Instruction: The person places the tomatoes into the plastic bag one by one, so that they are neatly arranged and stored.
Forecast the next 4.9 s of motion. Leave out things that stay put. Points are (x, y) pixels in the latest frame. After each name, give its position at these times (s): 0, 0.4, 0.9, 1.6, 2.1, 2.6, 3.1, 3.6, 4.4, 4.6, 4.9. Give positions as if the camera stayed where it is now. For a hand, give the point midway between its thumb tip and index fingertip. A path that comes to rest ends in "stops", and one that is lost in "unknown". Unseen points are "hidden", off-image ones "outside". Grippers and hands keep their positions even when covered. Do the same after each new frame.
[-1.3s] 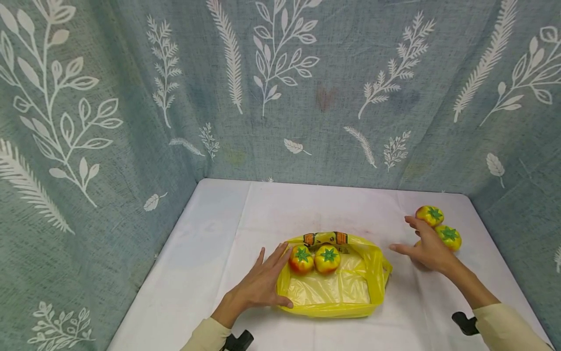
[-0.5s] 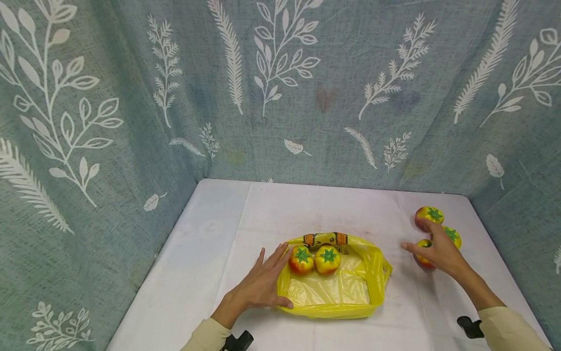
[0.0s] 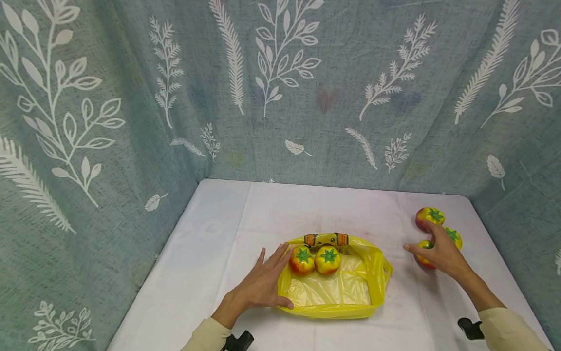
yellow-red tomato: (428, 254) (428, 254) (428, 254) (428, 254) (428, 254) (428, 254) (428, 253) (430, 251) (433, 247) (433, 245) (430, 242)
right hand: (402, 233) (406, 234) (409, 238) (412, 241) (412, 245) (413, 247) (413, 247) (417, 244) (420, 242) (419, 240) (417, 237)

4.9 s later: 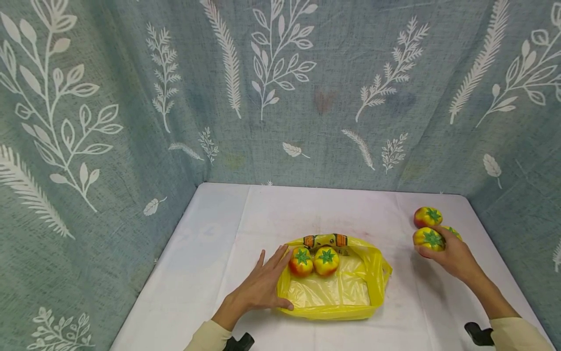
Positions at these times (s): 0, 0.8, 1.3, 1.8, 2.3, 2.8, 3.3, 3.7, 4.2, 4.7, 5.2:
yellow-red tomato: (428, 242) (414, 237) (404, 235) (395, 235) (387, 235) (377, 237) (369, 239) (360, 245) (353, 251) (349, 254) (349, 257)
right hand: (415, 237) (396, 232) (386, 232) (378, 231) (370, 232) (359, 234) (351, 237) (342, 243) (335, 251) (332, 253) (332, 256)

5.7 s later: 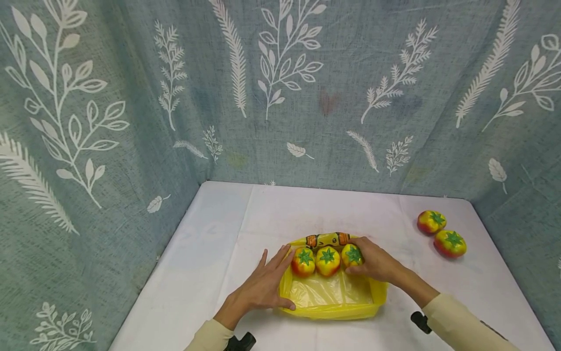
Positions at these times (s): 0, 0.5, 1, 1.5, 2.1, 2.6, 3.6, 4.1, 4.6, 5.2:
right hand: (336, 255) (337, 254) (338, 253) (337, 253) (344, 252) (351, 246) (387, 235) (411, 234) (429, 232) (437, 234)

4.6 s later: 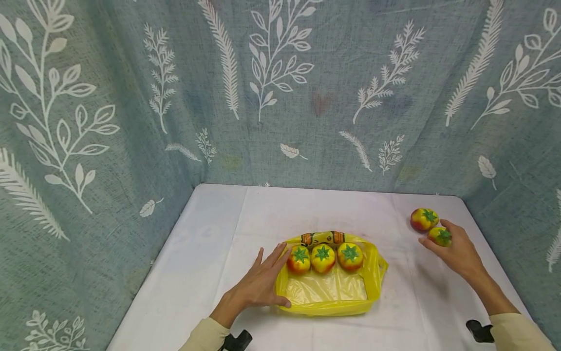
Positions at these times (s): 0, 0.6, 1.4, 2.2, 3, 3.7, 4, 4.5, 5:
right hand: (421, 230) (429, 231) (431, 230) (434, 235) (434, 237) (434, 237) (436, 235) (434, 231) (430, 228)

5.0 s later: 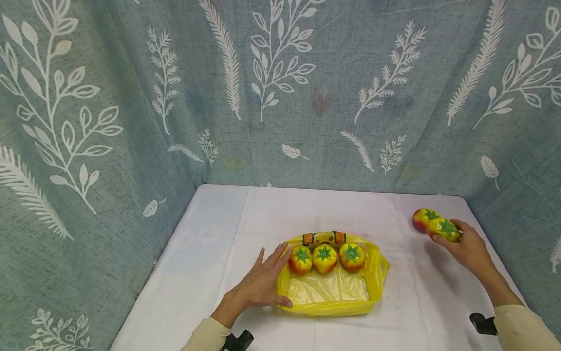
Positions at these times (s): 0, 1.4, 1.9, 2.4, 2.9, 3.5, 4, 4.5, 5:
yellow-red tomato: (443, 232) (379, 226) (352, 235) (333, 247) (317, 259) (305, 275) (301, 280) (299, 285) (299, 288)
right hand: (432, 228) (368, 225) (340, 234) (320, 245) (305, 256) (291, 273) (287, 278) (285, 282) (285, 285)

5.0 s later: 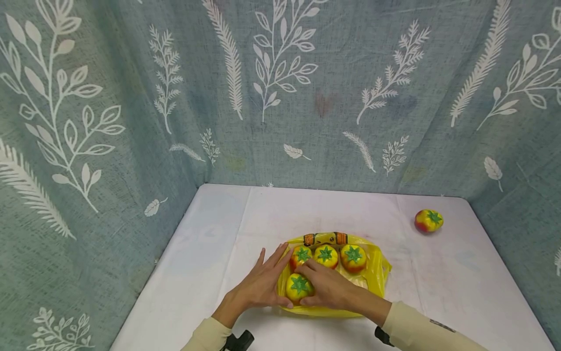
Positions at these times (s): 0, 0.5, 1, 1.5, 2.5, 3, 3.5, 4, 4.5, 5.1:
right hand: (286, 286) (284, 289) (284, 290) (286, 290) (303, 264) (318, 248) (340, 235) (366, 221) (386, 216) (401, 216)

